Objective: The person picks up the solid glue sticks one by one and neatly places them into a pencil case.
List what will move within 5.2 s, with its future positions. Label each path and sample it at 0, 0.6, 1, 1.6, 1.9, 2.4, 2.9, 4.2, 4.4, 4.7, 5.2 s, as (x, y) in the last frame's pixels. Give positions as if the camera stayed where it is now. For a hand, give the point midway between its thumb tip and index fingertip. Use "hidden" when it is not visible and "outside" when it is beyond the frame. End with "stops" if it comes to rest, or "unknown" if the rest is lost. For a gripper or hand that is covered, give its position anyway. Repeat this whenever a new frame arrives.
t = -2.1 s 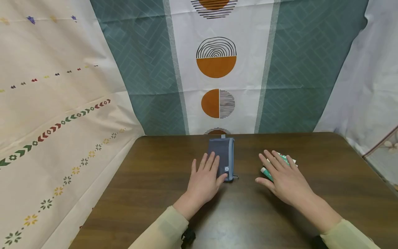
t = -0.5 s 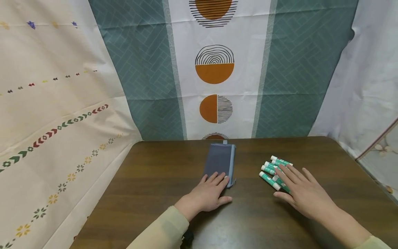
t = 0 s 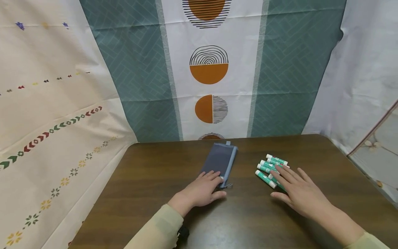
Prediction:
left hand: (223, 187) (222, 180) (222, 179) (220, 182) (217, 183) (216, 176) (214, 172) (212, 167) stops

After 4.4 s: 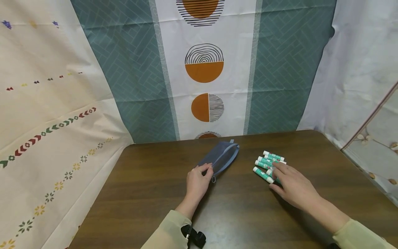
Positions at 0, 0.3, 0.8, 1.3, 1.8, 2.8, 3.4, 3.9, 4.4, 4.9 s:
green and white glue stick: (264, 175) (263, 175) (263, 175) (262, 175) (256, 171) (231, 164) (223, 165) (217, 166) (213, 165) (210, 165)
right hand: (271, 185) (271, 185) (271, 185) (271, 184) (265, 180) (239, 171) (231, 172) (224, 171) (218, 170) (215, 169)

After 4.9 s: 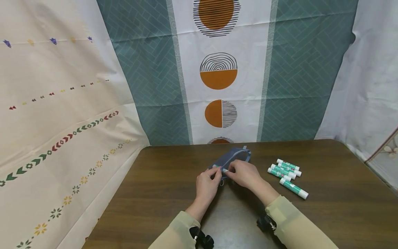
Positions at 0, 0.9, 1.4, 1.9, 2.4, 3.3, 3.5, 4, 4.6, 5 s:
right hand: (226, 175) (226, 176) (227, 177) (227, 176) (230, 177) (237, 176) (247, 173) (269, 177) (289, 186) (297, 190)

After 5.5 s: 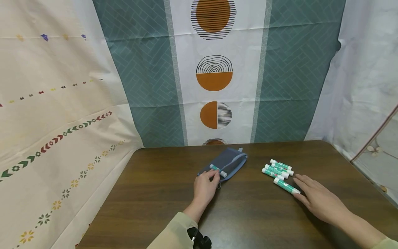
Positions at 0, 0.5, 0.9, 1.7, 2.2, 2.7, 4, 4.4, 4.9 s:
green and white glue stick: (287, 187) (287, 186) (288, 187) (285, 184) (275, 179) (256, 172) (230, 169) (227, 168) (223, 168)
right hand: (292, 189) (296, 192) (297, 193) (294, 190) (282, 186) (263, 177) (237, 175) (232, 175) (228, 175)

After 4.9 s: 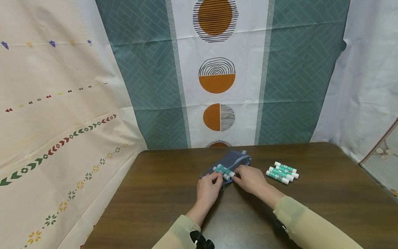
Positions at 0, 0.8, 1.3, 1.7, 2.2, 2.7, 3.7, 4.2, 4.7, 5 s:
right hand: (232, 178) (228, 176) (228, 176) (232, 175) (246, 171) (260, 172) (284, 174) (287, 181) (285, 185) (285, 186)

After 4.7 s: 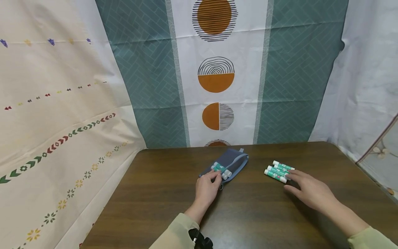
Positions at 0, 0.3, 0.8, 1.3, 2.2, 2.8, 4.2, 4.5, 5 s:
green and white glue stick: (275, 176) (275, 176) (274, 177) (273, 178) (272, 175) (269, 175) (246, 169) (242, 168) (237, 168)
right hand: (283, 183) (283, 184) (280, 185) (281, 186) (280, 181) (278, 181) (253, 177) (248, 175) (243, 174)

